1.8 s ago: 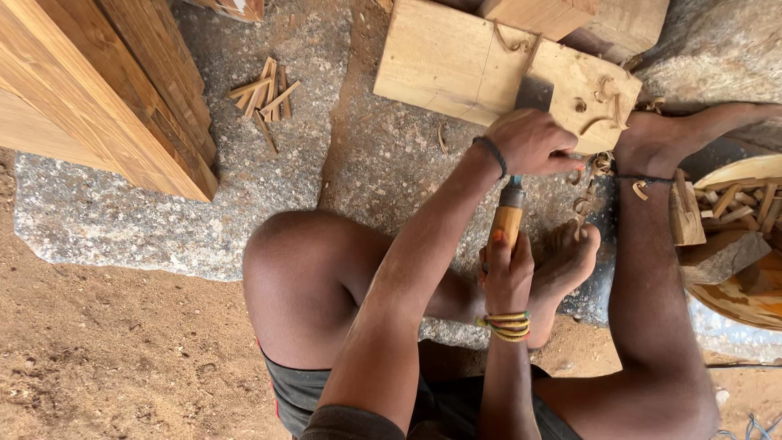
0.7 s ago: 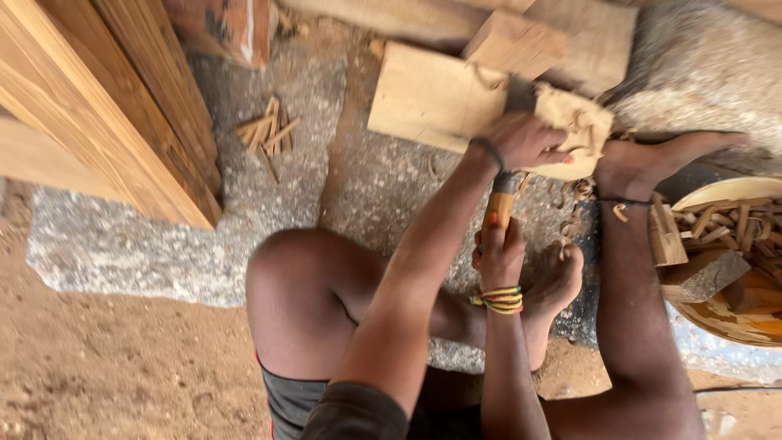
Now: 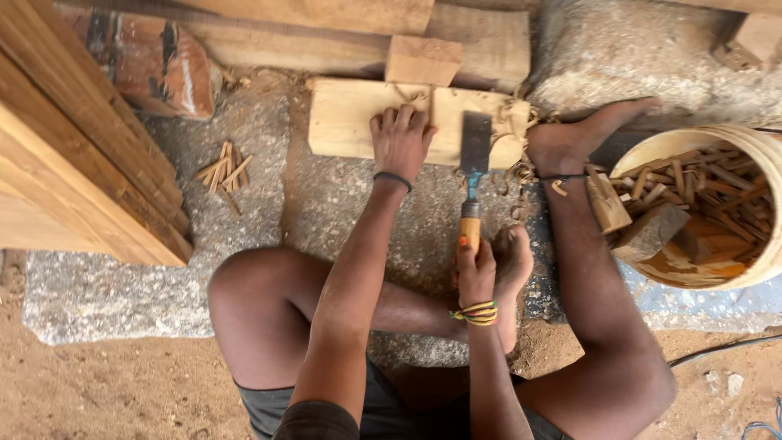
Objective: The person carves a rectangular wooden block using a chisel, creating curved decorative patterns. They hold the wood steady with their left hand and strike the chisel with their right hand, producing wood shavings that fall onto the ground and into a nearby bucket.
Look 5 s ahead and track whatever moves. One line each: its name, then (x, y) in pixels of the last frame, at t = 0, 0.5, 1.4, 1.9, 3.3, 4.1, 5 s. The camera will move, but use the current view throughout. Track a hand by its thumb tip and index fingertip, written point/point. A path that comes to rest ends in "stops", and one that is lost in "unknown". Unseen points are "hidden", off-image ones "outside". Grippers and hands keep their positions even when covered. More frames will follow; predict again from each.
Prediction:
wide chisel with wooden handle: (472, 189) (468, 189) (473, 193) (470, 185) (456, 202) (471, 196) (465, 201)
thin wooden peg: (431, 105) (417, 130) (234, 170) hidden hidden hidden hidden
left hand: (437, 130)/(422, 120) (390, 133)/(391, 126) (250, 173)/(230, 154) (174, 336)/(160, 334) (385, 367)/(377, 340) (671, 192)/(670, 183) (528, 150)/(520, 142)
right hand: (466, 241)/(463, 245) (463, 240)/(460, 243) (457, 241)/(459, 242) (462, 234)/(462, 227) (447, 254)/(472, 222) (529, 220)/(547, 200) (458, 254)/(477, 219)

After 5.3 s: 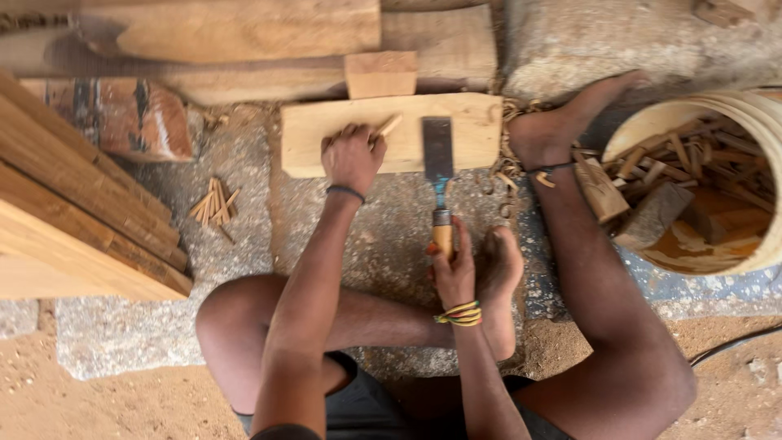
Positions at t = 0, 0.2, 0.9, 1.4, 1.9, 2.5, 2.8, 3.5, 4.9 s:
thin wooden peg: (385, 128) (374, 121) (371, 123) (373, 118) (384, 111) (387, 108) (385, 111) (390, 107) (382, 112)
left hand: (381, 138)/(373, 140) (376, 132)/(365, 133) (371, 150)/(364, 133) (371, 143)/(362, 133) (395, 134)/(373, 124) (384, 127)/(391, 101) (375, 118)/(392, 105) (398, 106)/(387, 112) (480, 192)/(473, 162)
right hand: (438, 251)/(456, 218) (437, 246)/(453, 215) (433, 243)/(450, 212) (435, 244)/(452, 214) (440, 246)/(457, 216) (445, 259)/(461, 226) (441, 255)/(458, 221) (438, 254)/(456, 223) (456, 255)/(463, 228)

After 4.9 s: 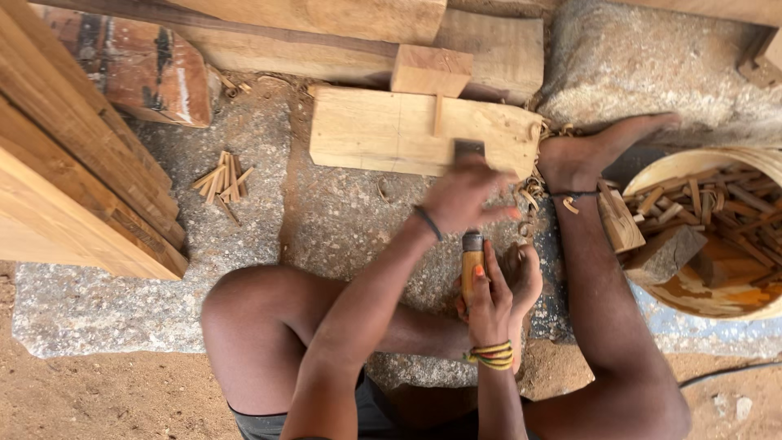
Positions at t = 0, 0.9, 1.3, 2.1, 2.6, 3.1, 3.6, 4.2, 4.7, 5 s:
wide chisel with wooden handle: (472, 220) (457, 208) (451, 176) (476, 208) (476, 212) (476, 212) (471, 210) stops
left hand: (514, 212)/(511, 180) (513, 208)/(481, 201) (511, 173)/(481, 164) (533, 198)/(517, 189) (531, 202)/(515, 195) (532, 200)/(512, 196) (527, 197)/(510, 188) (524, 185)/(503, 187) (526, 193)/(504, 193) (525, 192)/(507, 190)
right hand: (479, 271)/(487, 244) (463, 252)/(469, 229) (453, 217)/(466, 195) (487, 258)/(488, 234) (485, 265)/(491, 242) (487, 264)/(487, 243) stops

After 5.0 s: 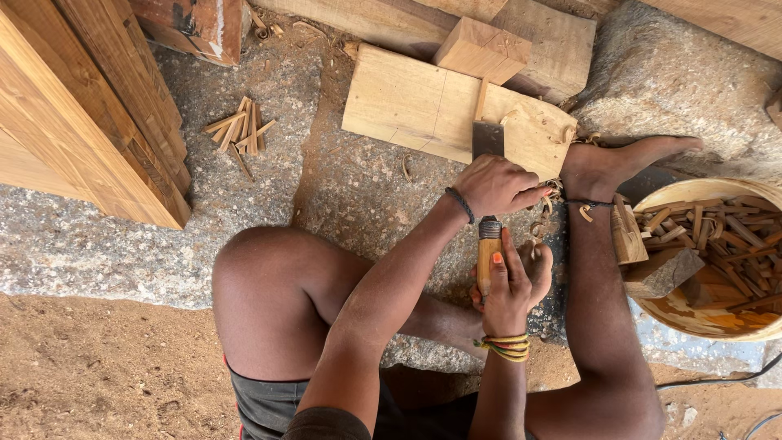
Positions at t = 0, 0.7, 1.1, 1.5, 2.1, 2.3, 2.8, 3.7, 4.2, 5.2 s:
wide chisel with wooden handle: (489, 204) (483, 203) (479, 195) (480, 171) (478, 157) (498, 180) (497, 209) (491, 200) (488, 199) (487, 179)
left hand: (548, 195)/(526, 190) (543, 188)/(511, 189) (538, 185)/(504, 181) (542, 171)/(509, 163) (536, 154)/(512, 141) (543, 178)/(523, 167) (550, 211)/(531, 197) (545, 197)/(513, 193) (541, 192)/(514, 187) (541, 177)/(511, 171)
right hand: (498, 258)/(500, 234) (484, 252)/(492, 226) (478, 240)/(490, 215) (480, 219)/(491, 198) (478, 204)/(489, 182) (501, 218)/(500, 200) (508, 254)/(510, 236) (505, 254)/(507, 233) (496, 245)/(497, 229) (487, 230)/(494, 215)

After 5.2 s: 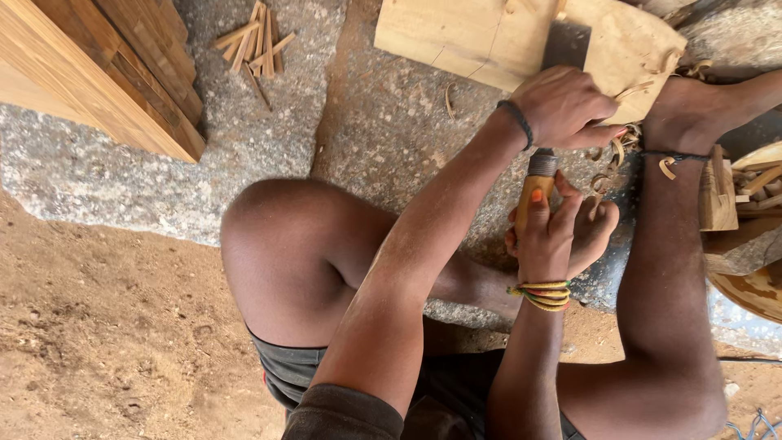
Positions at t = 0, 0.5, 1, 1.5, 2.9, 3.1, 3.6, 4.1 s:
wide chisel with wooden handle: (549, 132) (545, 115) (537, 105) (633, 150) (553, 178) (543, 168) (545, 168) (534, 168)
left hand: (618, 134)/(580, 124) (618, 114)/(579, 105) (605, 115)/(587, 86) (549, 59)/(549, 15) (602, 150)/(631, 75) (600, 185)/(593, 154) (604, 176)/(582, 153) (600, 159)/(571, 151)
right hand: (540, 196)/(550, 177) (535, 172)/(545, 156) (530, 160)/(542, 142) (613, 218)/(612, 195) (547, 236)/(559, 212) (539, 238)/(550, 212) (546, 234)/(553, 208) (524, 230)/(535, 208)

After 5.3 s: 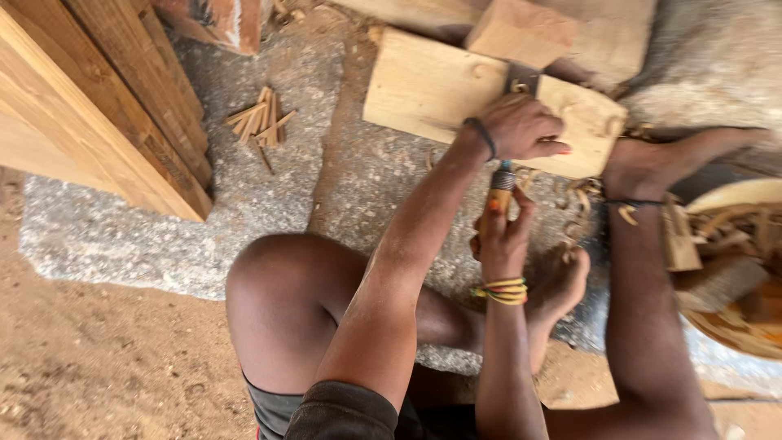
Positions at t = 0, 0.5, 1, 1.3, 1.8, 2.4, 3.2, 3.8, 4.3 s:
wide chisel with wooden handle: (507, 158) (538, 196) (534, 225) (528, 214) (520, 207) (520, 210) (510, 208) (503, 203) (504, 189)
left hand: (566, 150)/(541, 140) (587, 190)/(573, 174) (595, 223)/(570, 211) (601, 218)/(575, 206) (587, 198)/(560, 195) (586, 194)/(565, 186) (571, 177)/(542, 181) (561, 173)/(541, 177) (563, 163)/(541, 170)
right hand: (498, 202)/(509, 186) (534, 245)/(540, 220) (528, 276)/(543, 252) (536, 275)/(532, 254) (524, 278)/(532, 246) (523, 273)/(532, 244) (507, 265)/(521, 239) (497, 257)/(510, 234) (495, 244)/(510, 224)

